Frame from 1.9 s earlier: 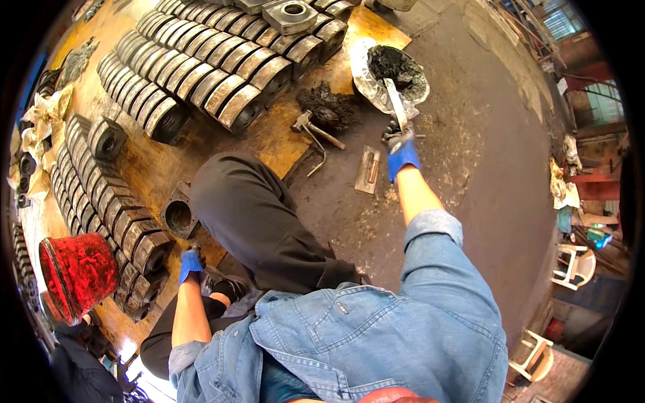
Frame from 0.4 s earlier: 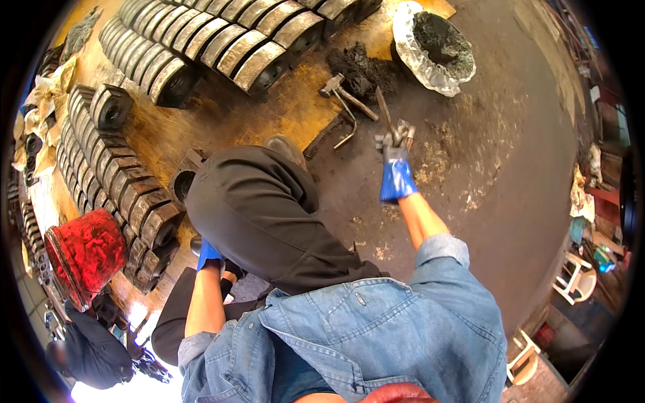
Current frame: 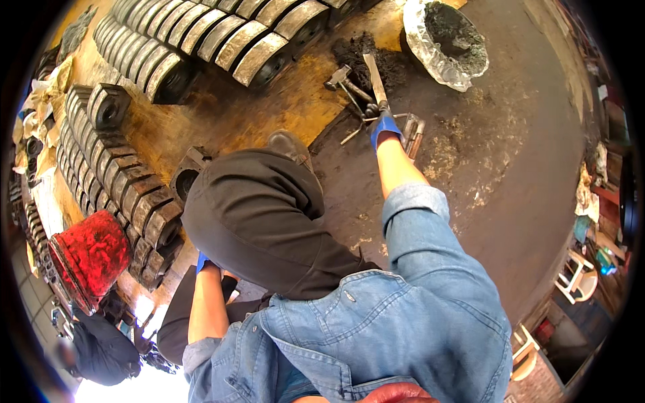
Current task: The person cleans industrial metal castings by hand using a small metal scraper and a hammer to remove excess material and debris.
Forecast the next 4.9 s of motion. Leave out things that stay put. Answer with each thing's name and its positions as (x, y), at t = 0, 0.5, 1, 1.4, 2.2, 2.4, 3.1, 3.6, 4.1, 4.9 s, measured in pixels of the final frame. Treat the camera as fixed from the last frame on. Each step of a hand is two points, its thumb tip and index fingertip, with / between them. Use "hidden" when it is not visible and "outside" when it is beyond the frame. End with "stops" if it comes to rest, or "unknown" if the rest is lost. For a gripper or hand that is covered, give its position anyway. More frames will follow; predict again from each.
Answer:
flat metal scraper with T-handle: (377, 84) (391, 128) (384, 109) stops
bent metal rod tool: (359, 112) (359, 112) (359, 108) (376, 97) (213, 115) (239, 124) (234, 138) (226, 145) (236, 141) (244, 122)
left hand: (221, 225)/(219, 218) (226, 223)/(225, 216) (222, 225)/(226, 221) (220, 221)/(223, 225) (211, 204)/(198, 207) (211, 207)/(199, 210) (208, 212)/(195, 209) (209, 208)/(199, 206) (210, 205)/(204, 205) (208, 205)/(204, 202)
right hand: (384, 101)/(374, 104) (401, 150)/(387, 149) (347, 125)/(343, 134) (373, 114)/(367, 126) (241, 117)/(245, 110) (268, 133)/(271, 128) (264, 149)/(265, 144) (250, 154)/(254, 149) (254, 142)/(258, 145) (262, 137)/(266, 138)

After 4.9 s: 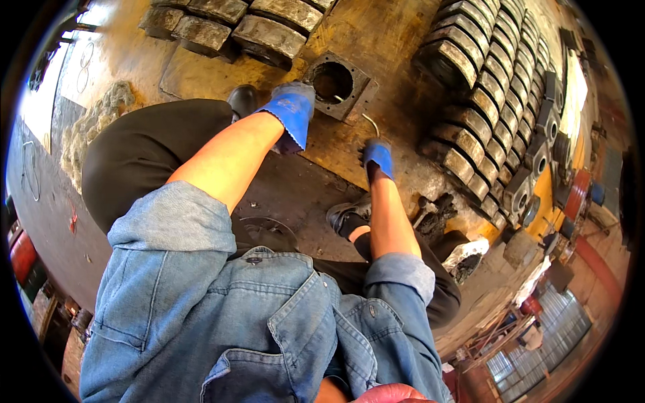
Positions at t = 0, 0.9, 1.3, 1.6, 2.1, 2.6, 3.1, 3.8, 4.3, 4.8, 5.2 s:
bent metal rod tool: (369, 119) (351, 115) (346, 115) (346, 114) (349, 118) (359, 123) (369, 117) (358, 105) (365, 109) (368, 106) (363, 103)
left hand: (294, 110)/(290, 98) (291, 110)/(287, 97) (288, 109)/(282, 97) (289, 109)/(286, 99) (289, 111)/(284, 96) (286, 107)/(282, 93) (278, 105)/(276, 86) (282, 108)/(277, 92) (289, 110)/(282, 98) (299, 109)/(291, 98) (292, 112)/(286, 98)
right hand: (358, 140)/(355, 143) (345, 143)/(347, 146) (339, 144)/(341, 145) (343, 142)/(343, 143) (340, 147)/(341, 149) (354, 151)/(355, 151) (362, 143)/(361, 144) (354, 130)/(354, 130) (358, 139)/(360, 137) (363, 133)/(363, 134) (355, 133)/(359, 134)

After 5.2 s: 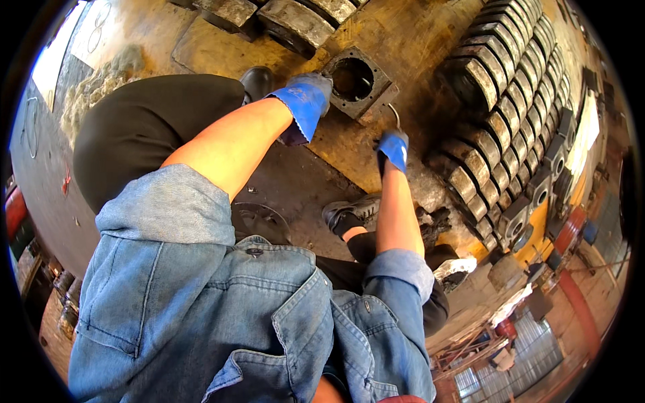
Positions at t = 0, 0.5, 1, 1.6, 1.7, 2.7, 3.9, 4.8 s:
bent metal rod tool: (393, 110) (390, 110) (395, 112) (389, 109) (386, 108) (394, 125) (398, 125) (394, 120)
left hand: (321, 103)/(317, 88) (326, 102)/(321, 89) (319, 103)/(316, 88) (321, 103)/(319, 89) (321, 103)/(320, 89) (324, 94)/(327, 82) stops
right hand: (378, 138)/(382, 140) (380, 129)/(377, 131) (384, 130)/(380, 133) (383, 126)/(377, 130) (383, 125)/(378, 130) (393, 147)/(385, 149) (390, 144)/(385, 147) (386, 139)/(380, 139)

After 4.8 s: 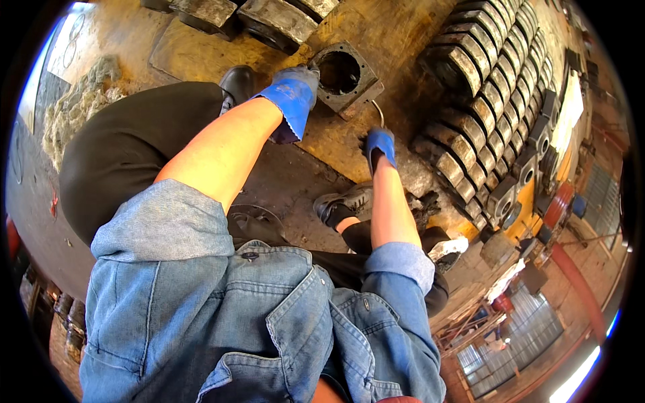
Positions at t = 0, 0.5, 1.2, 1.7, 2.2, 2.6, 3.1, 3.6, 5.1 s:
flat metal scraper with T-handle: hidden hidden hidden (413, 286) (413, 286) (413, 286) (413, 286) (413, 286) (398, 268)
bent metal rod tool: (379, 110) (384, 115) (433, 215) (454, 281) (454, 260) (426, 242) (453, 273) (414, 251) (399, 255)
left hand: (308, 94)/(309, 73) (310, 92)/(310, 74) (301, 92)/(302, 72) (293, 94)/(296, 70) (271, 94)/(279, 79) (266, 102)/(274, 88) (269, 108)/(276, 95) (271, 104)/(278, 93) (296, 111)/(294, 106)
right hand: (371, 129)/(366, 130) (374, 138)/(371, 139) (502, 219)/(485, 223) (425, 250)/(417, 251) (422, 228)/(425, 227) (385, 223)/(385, 217) (410, 230)/(411, 226) (369, 223)/(374, 218) (349, 234)/(348, 229)

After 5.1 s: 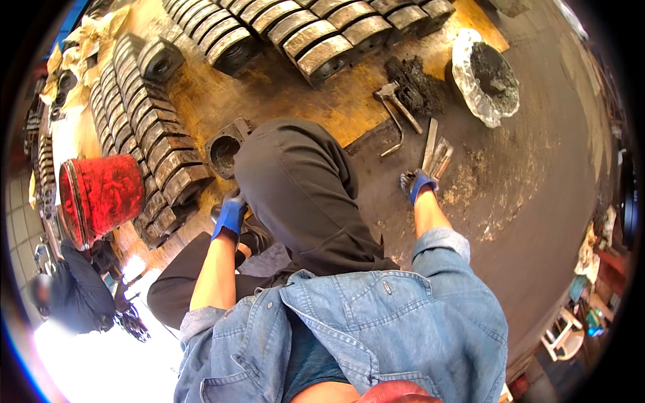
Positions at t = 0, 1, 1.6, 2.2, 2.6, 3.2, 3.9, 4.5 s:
flat metal scraper with T-handle: (429, 147) (458, 59) (380, 143) (350, 115) (339, 102) (360, 105) (360, 117) (329, 95)
left hand: (246, 189)/(247, 187) (206, 164)/(206, 153) (96, 185)/(100, 170) (105, 196)/(111, 187) (107, 193)/(114, 181) (109, 191)/(117, 181) (106, 204)/(114, 191) (113, 196)/(118, 185)
right hand: (416, 171)/(409, 171) (494, 104)/(477, 86) (389, 132)/(381, 123) (381, 141)/(384, 136) (378, 112)/(380, 110) (385, 113)/(393, 117) (400, 129)/(400, 127) (371, 92)/(378, 89)

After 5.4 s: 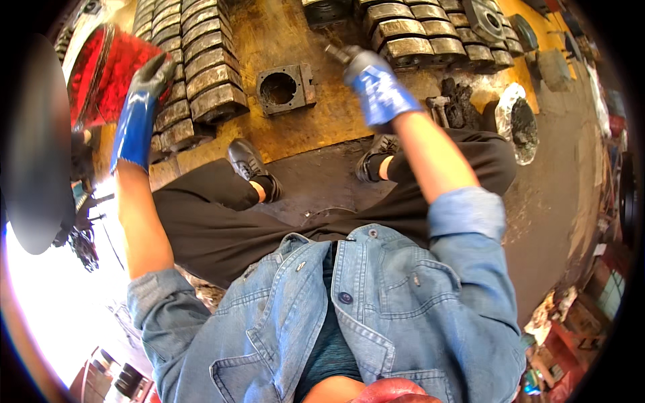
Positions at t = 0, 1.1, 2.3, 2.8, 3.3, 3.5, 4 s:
flat metal scraper with T-handle: (339, 54) (314, 92) (302, 81) (351, 14) (527, 92) (524, 145) (497, 152)
left hand: (169, 59)/(167, 50) (175, 67)/(171, 57) (265, 128)/(265, 138) (273, 136)/(275, 138) (265, 124)/(263, 134) (271, 117)/(270, 133) (260, 123)/(262, 133)
right hand: (351, 59)/(346, 64) (323, 115)/(320, 108) (325, 110)/(318, 99) (381, 57)/(373, 30) (525, 116)/(525, 106) (522, 163)/(518, 157) (495, 178)/(492, 170)

